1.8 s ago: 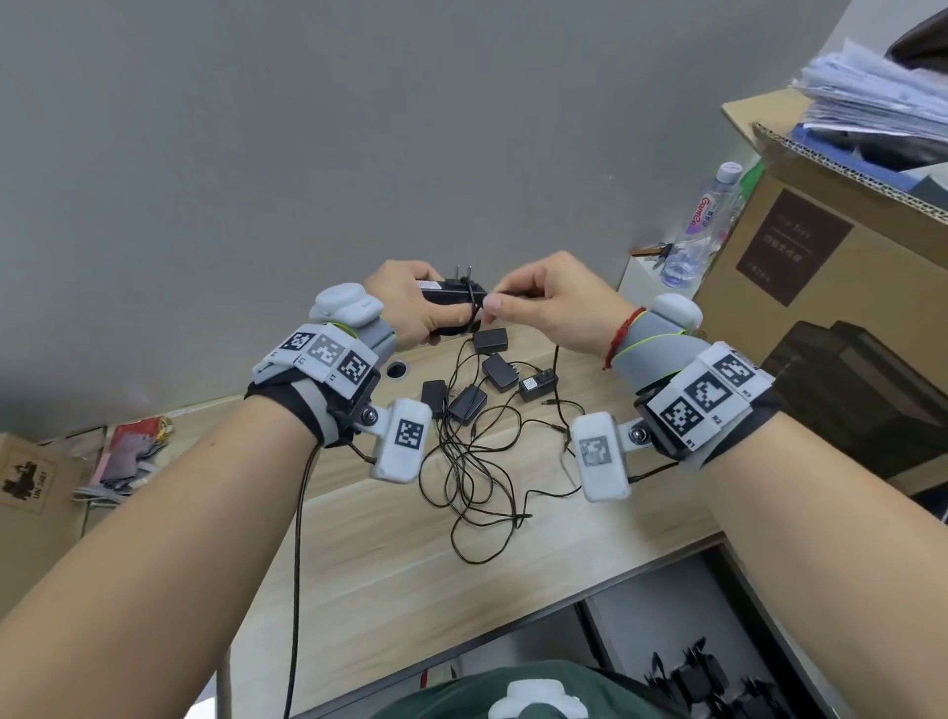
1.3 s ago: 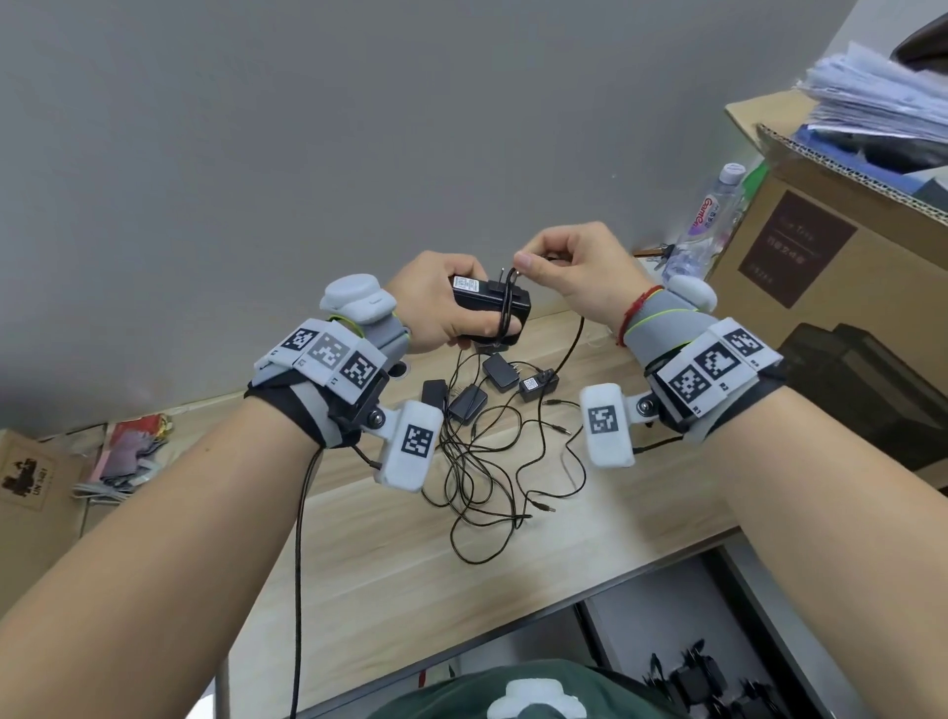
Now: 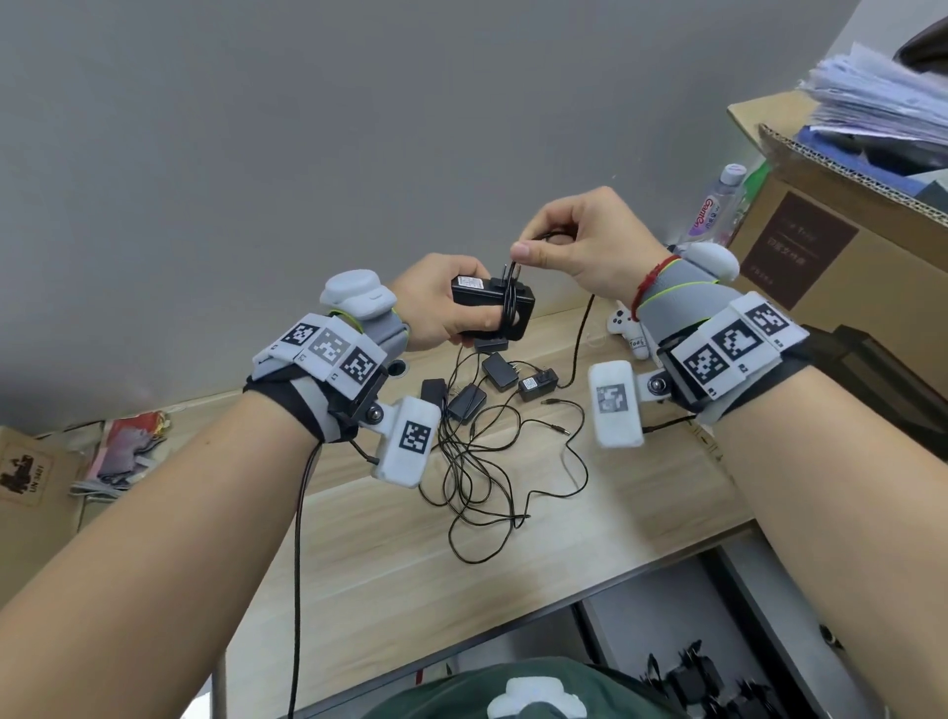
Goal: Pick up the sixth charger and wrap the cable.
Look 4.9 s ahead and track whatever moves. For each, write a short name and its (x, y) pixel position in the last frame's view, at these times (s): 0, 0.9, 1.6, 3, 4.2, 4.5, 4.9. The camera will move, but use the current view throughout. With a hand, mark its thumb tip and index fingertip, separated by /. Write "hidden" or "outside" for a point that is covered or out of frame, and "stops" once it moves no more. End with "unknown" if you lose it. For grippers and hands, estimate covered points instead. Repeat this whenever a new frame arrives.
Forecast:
black charger with cable: (493, 305) (461, 289) (494, 308) (457, 278) (483, 271) (490, 270) (498, 288)
left hand: (507, 316)/(491, 303) (485, 293)/(458, 286) (501, 320)/(490, 306) (476, 278)/(453, 274) (478, 274)/(477, 247) (492, 271)/(485, 242) (498, 281)/(499, 268)
right hand: (508, 249)/(522, 253) (501, 289)/(500, 299) (507, 271)/(518, 273) (494, 299)/(491, 321) (490, 284)/(514, 273) (499, 275)/(525, 278) (522, 267)/(536, 246)

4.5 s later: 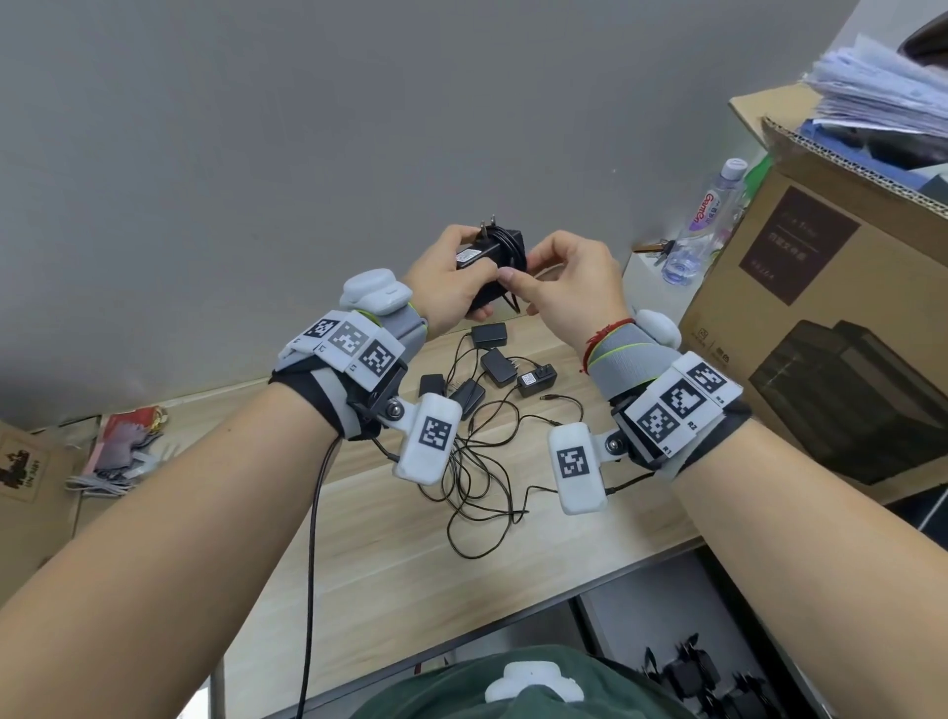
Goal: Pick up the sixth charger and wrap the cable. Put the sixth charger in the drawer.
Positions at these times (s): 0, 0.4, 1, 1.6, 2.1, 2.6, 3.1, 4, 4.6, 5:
black charger with cable: (490, 264) (498, 282) (483, 291) (500, 309) (511, 318) (534, 324) (594, 405) (721, 635) (735, 655) (726, 648)
left hand: (492, 264)/(485, 236) (498, 275)/(499, 262) (514, 244)/(499, 287) (537, 315)/(520, 314) (539, 335)/(524, 319) (562, 354)/(534, 323) (605, 437)/(588, 396) (702, 663)/(696, 627) (691, 694)/(684, 673) (687, 688)/(680, 670)
right hand: (499, 269)/(526, 272) (522, 261)/(536, 240) (517, 275)/(521, 268) (527, 262)/(538, 262) (525, 275)/(526, 283) (552, 298)/(529, 324) (596, 411)/(592, 404) (725, 641)/(731, 612) (750, 662)/(760, 639) (749, 663)/(755, 642)

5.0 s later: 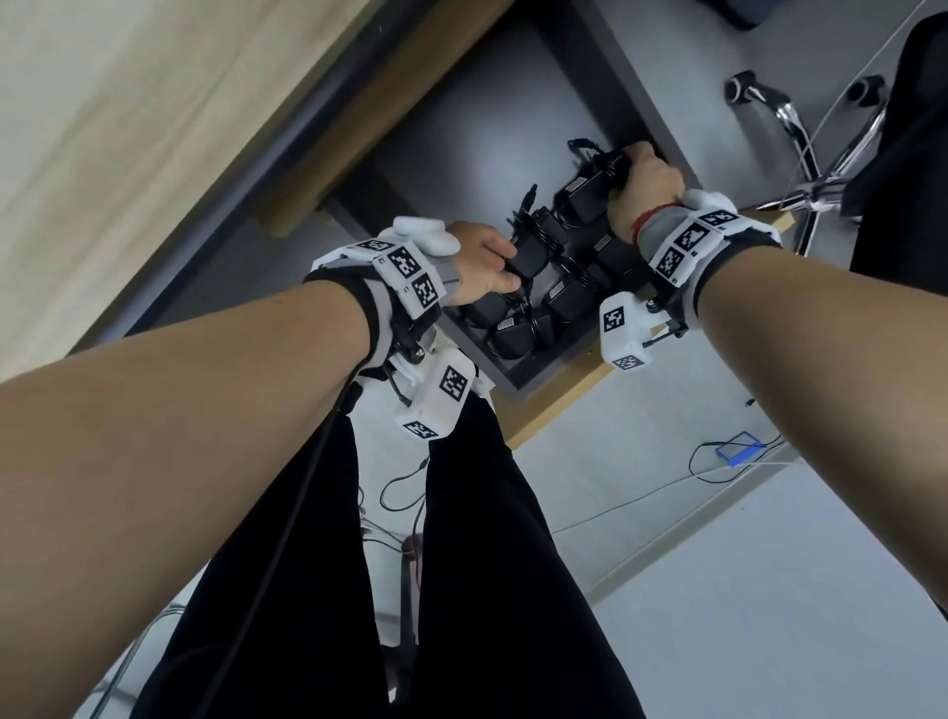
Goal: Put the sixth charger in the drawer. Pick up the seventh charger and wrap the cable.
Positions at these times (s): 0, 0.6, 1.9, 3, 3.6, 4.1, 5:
left hand: (522, 281)/(516, 255) (501, 197)/(504, 182) outside unknown
right hand: (622, 195)/(635, 156) (546, 141)/(528, 144) outside unknown

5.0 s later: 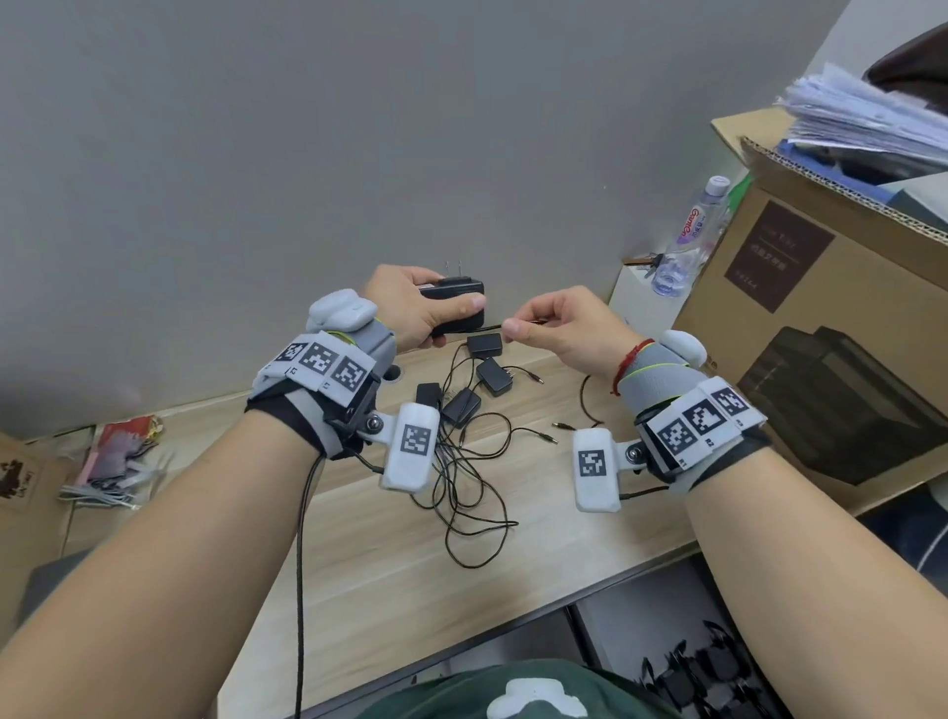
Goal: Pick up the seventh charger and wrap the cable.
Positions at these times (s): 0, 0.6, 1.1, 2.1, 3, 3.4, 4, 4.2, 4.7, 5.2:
black charger with cable: (452, 304) (482, 332) (484, 304) (478, 323) (461, 281) (466, 311) (494, 294) (471, 272) (465, 329) (495, 323)
left hand: (485, 291)/(463, 292) (512, 346)/(493, 336) (518, 308)/(487, 306) (510, 335)/(473, 320) (493, 271)/(453, 272) (502, 315)/(457, 303) (524, 303)/(480, 286) (504, 270)/(460, 266) (499, 338)/(458, 320) (521, 336)/(480, 312)
right hand: (502, 322)/(507, 338) (498, 287)/(513, 290) (507, 300)/(510, 327) (499, 274)/(508, 279) (471, 319)/(464, 336) (489, 282)/(491, 293) (510, 275)/(507, 295) (487, 309)/(478, 329) (485, 299)/(492, 304) (506, 277)/(513, 300)

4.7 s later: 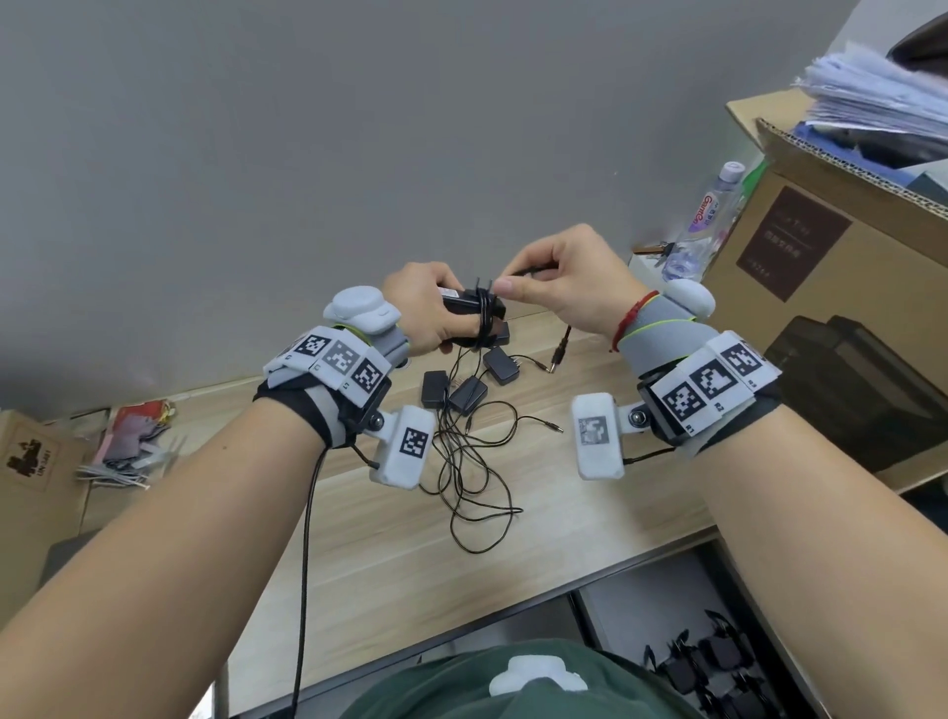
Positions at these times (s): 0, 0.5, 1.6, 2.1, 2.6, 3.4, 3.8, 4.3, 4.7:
black charger with cable: (471, 314) (500, 308) (456, 275) (480, 274) (489, 287) (469, 291) (485, 304) (498, 305) (505, 309)
left hand: (505, 323)/(464, 305) (526, 320)/(486, 296) (470, 262)/(460, 259) (482, 262)/(475, 255) (492, 276)/(485, 269) (467, 271)/(468, 290) (517, 308)/(505, 309) (526, 320)/(508, 313) (521, 337)/(507, 316)
right hand: (491, 284)/(498, 288) (513, 262)/(520, 286) (480, 295)/(472, 301) (486, 276)/(508, 305) (514, 271)/(526, 263) (501, 280)/(500, 263) (522, 270)/(533, 265) (510, 278)/(528, 271) (523, 284)/(538, 282)

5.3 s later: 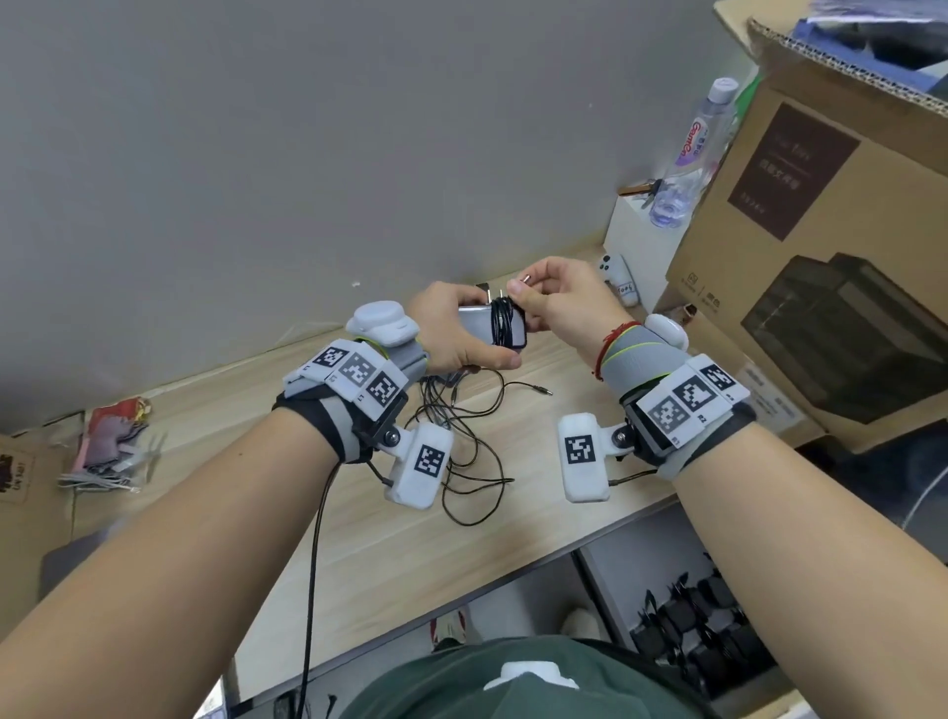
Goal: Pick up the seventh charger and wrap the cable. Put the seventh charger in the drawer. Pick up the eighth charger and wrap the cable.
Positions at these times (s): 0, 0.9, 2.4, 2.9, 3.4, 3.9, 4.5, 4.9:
black charger with cable: (492, 323) (641, 471) (634, 600) stops
black charger with cable: (453, 367) (453, 367) (453, 367) (453, 367) (453, 367) (453, 367) (443, 379) (454, 403)
left hand: (527, 357)/(501, 327) (652, 501)/(632, 462) (609, 597)/(614, 599) (644, 578)/(645, 578) (538, 468)/(529, 460) (456, 487)/(447, 473) (394, 481)/(397, 488) (406, 420)/(401, 426)
right hand: (508, 287)/(520, 289) (644, 475)/(646, 459) (641, 604)/(655, 578) (645, 566)/(648, 560) (576, 476)/(582, 478) (480, 436)/(485, 408) (457, 393)/(446, 363) (451, 421)/(464, 393)

